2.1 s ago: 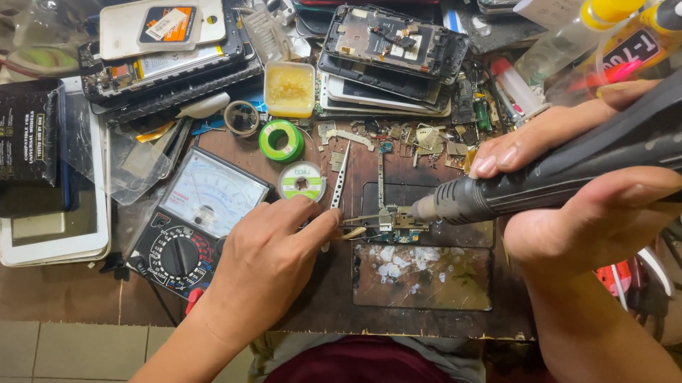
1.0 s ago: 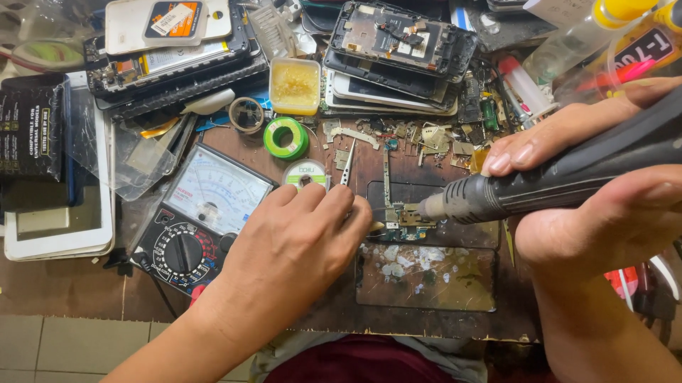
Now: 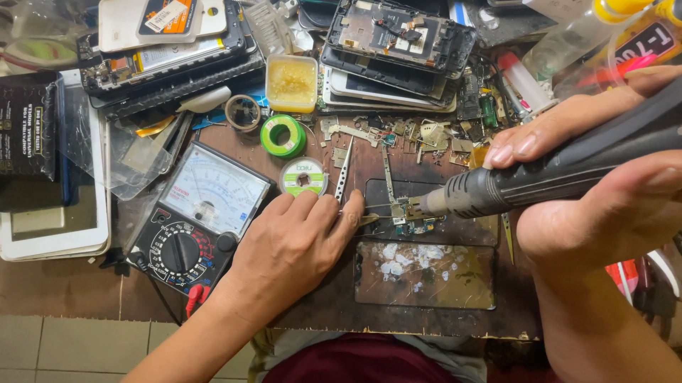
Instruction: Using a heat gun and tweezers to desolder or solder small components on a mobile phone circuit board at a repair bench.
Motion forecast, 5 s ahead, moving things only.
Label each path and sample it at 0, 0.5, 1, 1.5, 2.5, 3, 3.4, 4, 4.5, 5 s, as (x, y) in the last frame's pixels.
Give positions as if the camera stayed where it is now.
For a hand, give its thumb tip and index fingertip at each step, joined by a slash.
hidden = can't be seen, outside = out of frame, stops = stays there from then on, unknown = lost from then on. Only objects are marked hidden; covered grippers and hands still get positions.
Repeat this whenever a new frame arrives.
black heat gun: (556, 172) (554, 172) (560, 172) (564, 174) (557, 170) (558, 167) (565, 167) (575, 164) (587, 162) (583, 160)
thin metal tweezers: (371, 211) (371, 209) (381, 215) (391, 214) (387, 214) (386, 214) (385, 212) (382, 220) (397, 236) (413, 234)
phone circuit board with long arm: (409, 213) (412, 210) (413, 211) (417, 211) (417, 206) (418, 206) stops
left hand: (338, 212)/(356, 195) (341, 206)/(352, 195) (364, 220)/(373, 194) (368, 216)/(371, 198) (354, 221)/(351, 219) (367, 214)/(346, 232) (361, 209)/(345, 236) (355, 220)/(364, 206) (362, 242)/(383, 225) (392, 232)/(404, 223)
right hand: (668, 168)/(623, 83) (673, 165)/(623, 85) outside/(629, 89) outside/(628, 88) (679, 158)/(615, 85) outside/(624, 83) outside/(623, 81) outside/(618, 87) outside/(646, 78) outside/(647, 75)

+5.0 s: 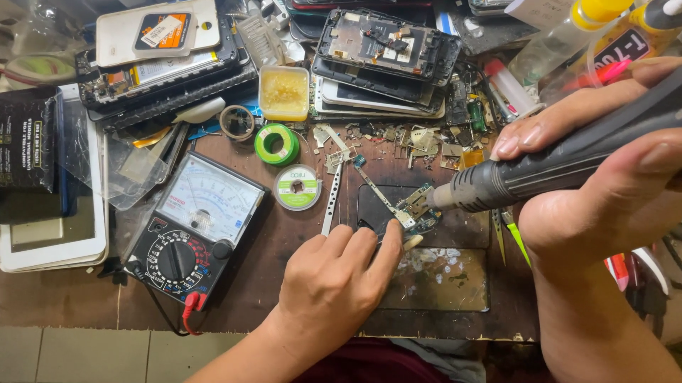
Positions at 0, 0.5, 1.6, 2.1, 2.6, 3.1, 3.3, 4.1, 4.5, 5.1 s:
black heat gun: (559, 163) (554, 166) (550, 168) (552, 168) (550, 167) (551, 168) (551, 168) (549, 167) stops
thin metal tweezers: (405, 237) (398, 237) (369, 218) (386, 215) (392, 216) hidden hidden hidden hidden hidden
left hand: (384, 236)/(395, 227) (372, 240)/(382, 238) (351, 221)/(366, 228) (370, 215)/(355, 238) (360, 204)/(356, 234) (361, 202)/(358, 232) (358, 203)/(356, 232) (366, 205)/(355, 234) (364, 207)/(355, 230) (353, 207)/(354, 225)
right hand: (665, 139)/(618, 81) (660, 140)/(611, 87) (649, 145)/(607, 86) (653, 147)/(606, 89) (654, 144)/(606, 85) (656, 144)/(605, 88) (660, 143)/(603, 88) (654, 144)/(596, 90) (649, 141)/(594, 88) (653, 142)/(600, 91)

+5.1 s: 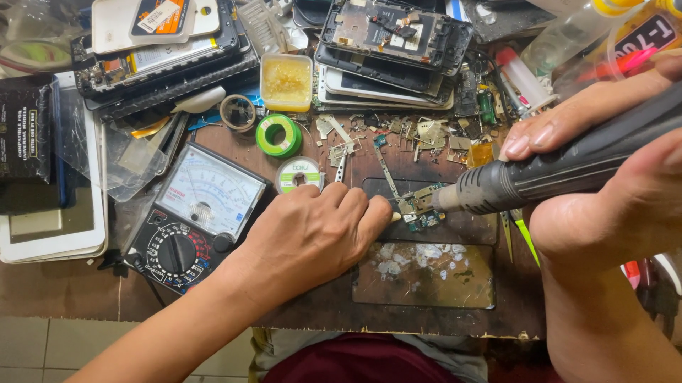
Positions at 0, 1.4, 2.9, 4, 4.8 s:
black heat gun: (563, 160) (564, 162) (568, 158) (573, 155) (577, 153)
left hand: (356, 201)/(357, 220) (355, 216)/(363, 234) (338, 222)/(356, 234) stops
right hand: outside/(624, 80) outside/(618, 80) (676, 121)/(627, 70) (678, 100)/(586, 129) (679, 97)/(596, 125)

